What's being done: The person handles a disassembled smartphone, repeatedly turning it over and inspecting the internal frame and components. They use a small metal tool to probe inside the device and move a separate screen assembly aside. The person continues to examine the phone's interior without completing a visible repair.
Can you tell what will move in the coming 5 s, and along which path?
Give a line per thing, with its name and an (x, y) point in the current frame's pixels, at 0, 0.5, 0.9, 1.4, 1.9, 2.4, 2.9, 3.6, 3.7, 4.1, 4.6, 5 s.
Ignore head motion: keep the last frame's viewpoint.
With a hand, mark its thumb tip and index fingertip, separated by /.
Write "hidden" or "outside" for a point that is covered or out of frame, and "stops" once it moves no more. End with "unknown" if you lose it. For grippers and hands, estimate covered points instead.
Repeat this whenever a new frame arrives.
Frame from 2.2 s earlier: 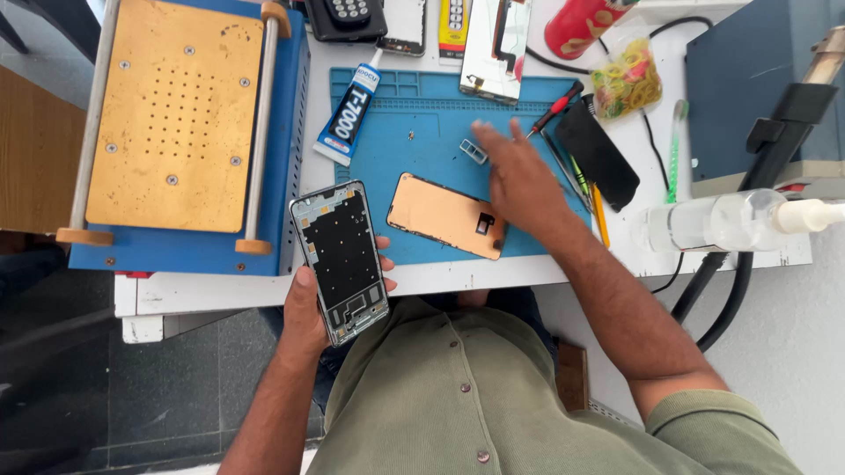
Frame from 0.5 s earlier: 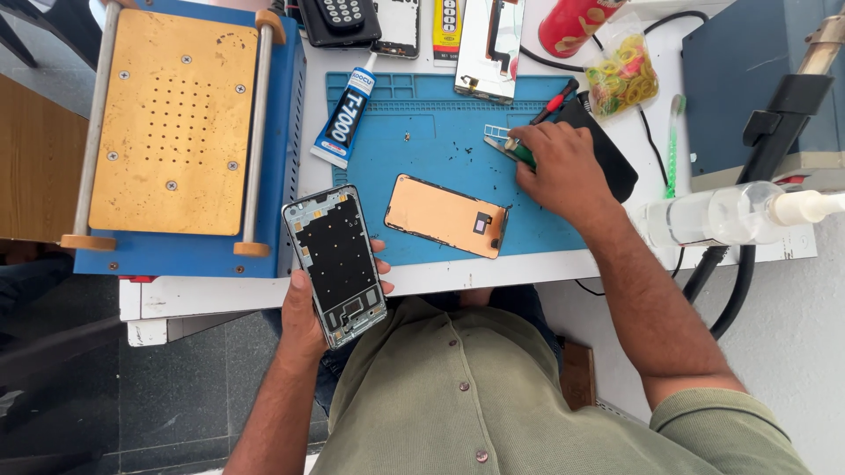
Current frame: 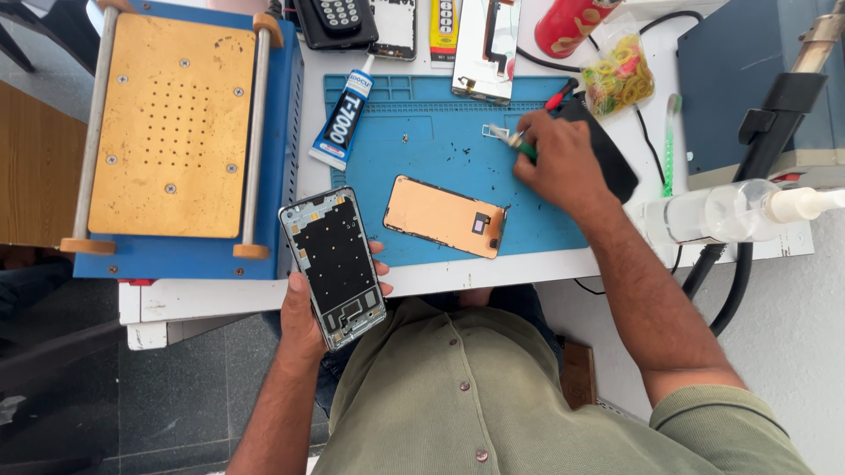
green-handled screwdriver: (526, 148) (530, 142) (533, 137) (538, 130) stops
slim metal blade tool: (518, 145) (525, 124) (526, 127) stops
right hand: (524, 158)/(521, 133) (537, 144)/(510, 126) (525, 165)/(501, 143) (523, 187)/(502, 196) (523, 163)/(489, 145) (501, 154)/(463, 129) (500, 154)/(466, 146) (525, 159)/(487, 151) (518, 171)/(484, 168) (530, 159)/(495, 145) (521, 169)/(491, 166) (562, 153)/(538, 142)

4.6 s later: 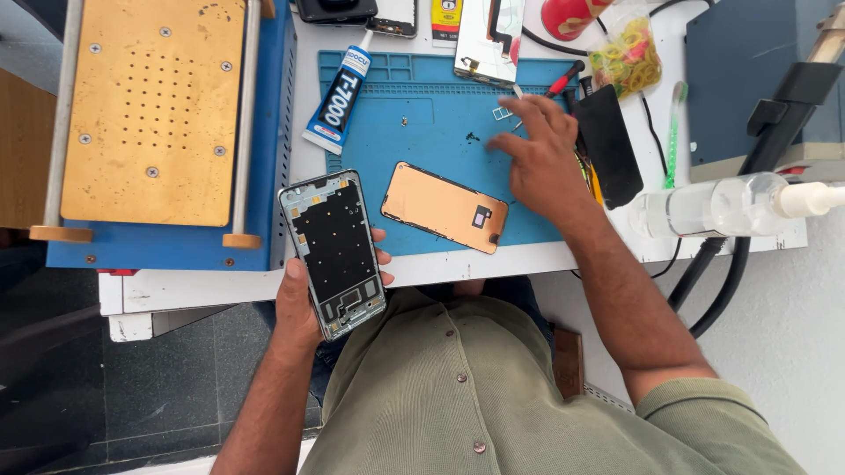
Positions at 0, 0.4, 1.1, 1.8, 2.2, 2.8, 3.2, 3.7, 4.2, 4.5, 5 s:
right hand: (525, 157)/(494, 153) (567, 141)/(542, 129) (550, 153)/(528, 134) (562, 188)/(555, 179) (543, 196)/(545, 191) (550, 173)/(547, 172) (491, 133)/(479, 137) (501, 151)/(496, 144) (485, 149)/(488, 143) (492, 131)/(468, 126) (504, 153)/(478, 146)

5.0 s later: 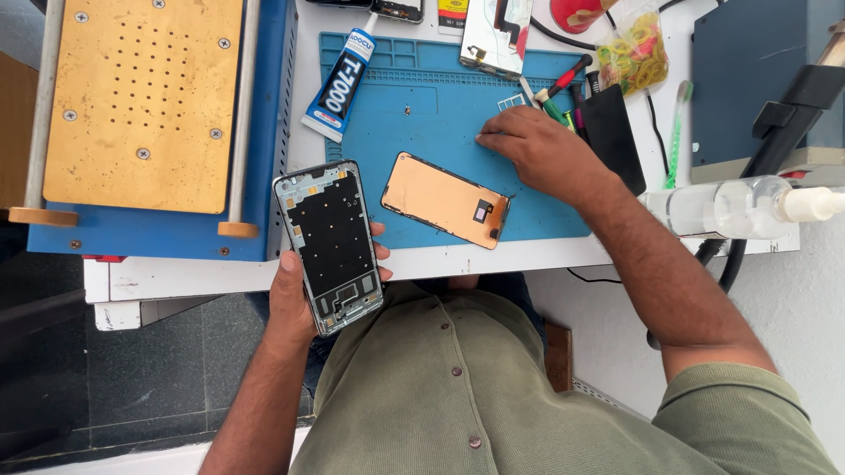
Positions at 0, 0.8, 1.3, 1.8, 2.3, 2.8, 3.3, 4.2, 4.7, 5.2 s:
disassembled smartphone frame: (329, 247) (329, 245) (327, 245) (319, 241) (325, 239) (344, 235) (360, 232) (497, 144) (488, 146) (488, 146)
left hand: (282, 253)/(353, 210) (286, 252)/(352, 210) (283, 249)/(351, 206) (282, 246)/(343, 205) (286, 246)/(350, 203) (307, 222)/(363, 202) (316, 222)/(382, 199) (377, 259)/(373, 257) (381, 272)/(383, 313) (375, 260)/(385, 233)
right hand: (508, 147)/(481, 138) (502, 160)/(494, 149) (592, 206)/(594, 202) (604, 315)/(602, 309) (541, 291)/(542, 285) (286, 368)/(287, 368) (475, 336)/(462, 330) (511, 204)/(557, 133) (510, 225)/(537, 179) (521, 235)/(532, 204)

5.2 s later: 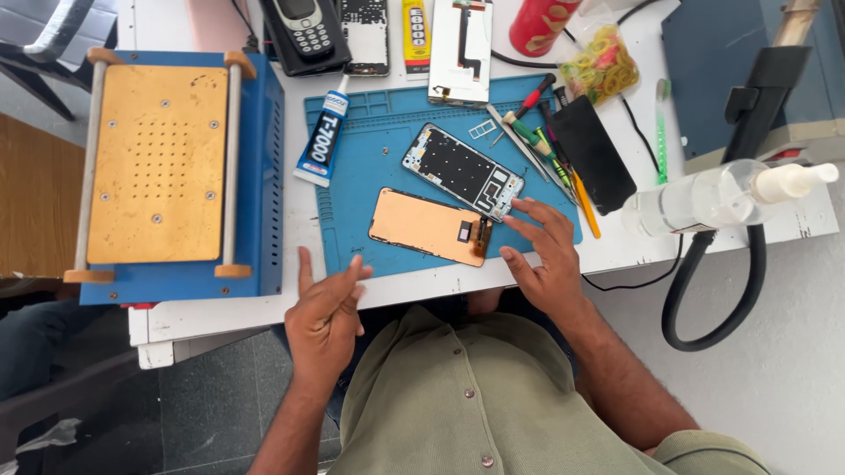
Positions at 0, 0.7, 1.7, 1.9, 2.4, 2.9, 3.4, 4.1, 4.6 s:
disassembled smartphone frame: (462, 172) (462, 172) (454, 163) (413, 204) (336, 242) (335, 251) (338, 250) stops
copper-backed screen assembly: (429, 227) (429, 227) (429, 227) (429, 227) (433, 220) (451, 199) (566, 156) (470, 39) (459, 48)
white-backed screen with black flex cable: (461, 51) (461, 51) (461, 51) (461, 51) (461, 51) (461, 51) (461, 51) (461, 51) (438, 58)
left hand: (357, 286)/(362, 261) (346, 290)/(356, 249) (354, 280)/(381, 267) (393, 260)/(347, 193) (282, 238)/(340, 199) (273, 241)/(344, 203) (277, 239)/(346, 203) (282, 240)/(356, 206) (282, 240)/(357, 207)
right hand: (497, 250)/(505, 219) (537, 251)/(515, 221) (456, 204)/(473, 142) (429, 246)/(435, 184) (435, 259)/(440, 198) (458, 239)/(476, 180) (596, 162)/(562, 131) (488, 52)/outside (452, 46)/outside

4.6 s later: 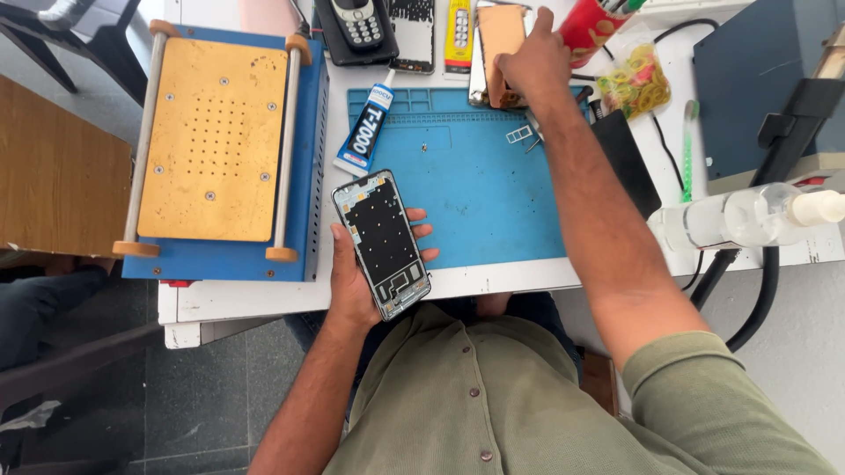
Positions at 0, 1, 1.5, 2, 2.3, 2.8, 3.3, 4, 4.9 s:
disassembled smartphone frame: (382, 244) (384, 247) (384, 246) (383, 246) (402, 248) (460, 245) (464, 224) (484, 223) (469, 230)
copper-backed screen assembly: (502, 53) outside outside (479, 1) stops
white-backed screen with black flex cable: (481, 61) outside outside hidden hidden hidden hidden hidden hidden
left hand: (330, 227)/(398, 200) (332, 225)/(404, 202) (331, 226)/(403, 200) (330, 227)/(400, 201) (368, 253)/(409, 201) (415, 241)/(394, 178) (404, 216)/(394, 170) (419, 232)/(424, 194) (438, 230)/(420, 199)
right hand: (495, 50)/(542, 4) outside outside (476, 65)/(483, 25) (446, 277)/(440, 209) (491, 287)/(497, 211) (533, 230)/(521, 203) (545, 223)/(536, 195) (540, 255)/(526, 217)

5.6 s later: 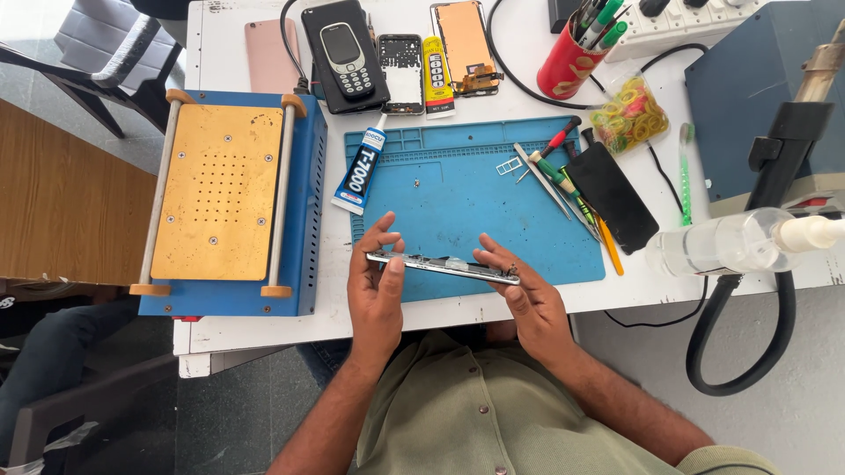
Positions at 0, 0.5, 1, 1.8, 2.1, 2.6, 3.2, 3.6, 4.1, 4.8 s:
disassembled smartphone frame: (442, 267) (455, 270) (445, 271) (467, 246) (464, 248) (457, 260) (464, 261) (459, 258) (442, 249) (449, 244)
left hand: (396, 260)/(395, 237) (423, 269)/(414, 248) (420, 271)/(402, 232) (402, 269)/(398, 232) (411, 281)/(397, 227) (448, 317)/(377, 217) (424, 282)/(409, 226) (402, 279)/(402, 258) (378, 257)/(369, 224) (392, 272)/(376, 239)
right hand: (513, 290)/(485, 256) (538, 277)/(498, 244) (527, 291)/(482, 257) (525, 247)/(533, 206) (486, 279)/(528, 204) (484, 286)/(516, 217) (511, 266)/(519, 232) (519, 239)/(517, 239) (487, 298)/(515, 210) (490, 291)/(523, 210)

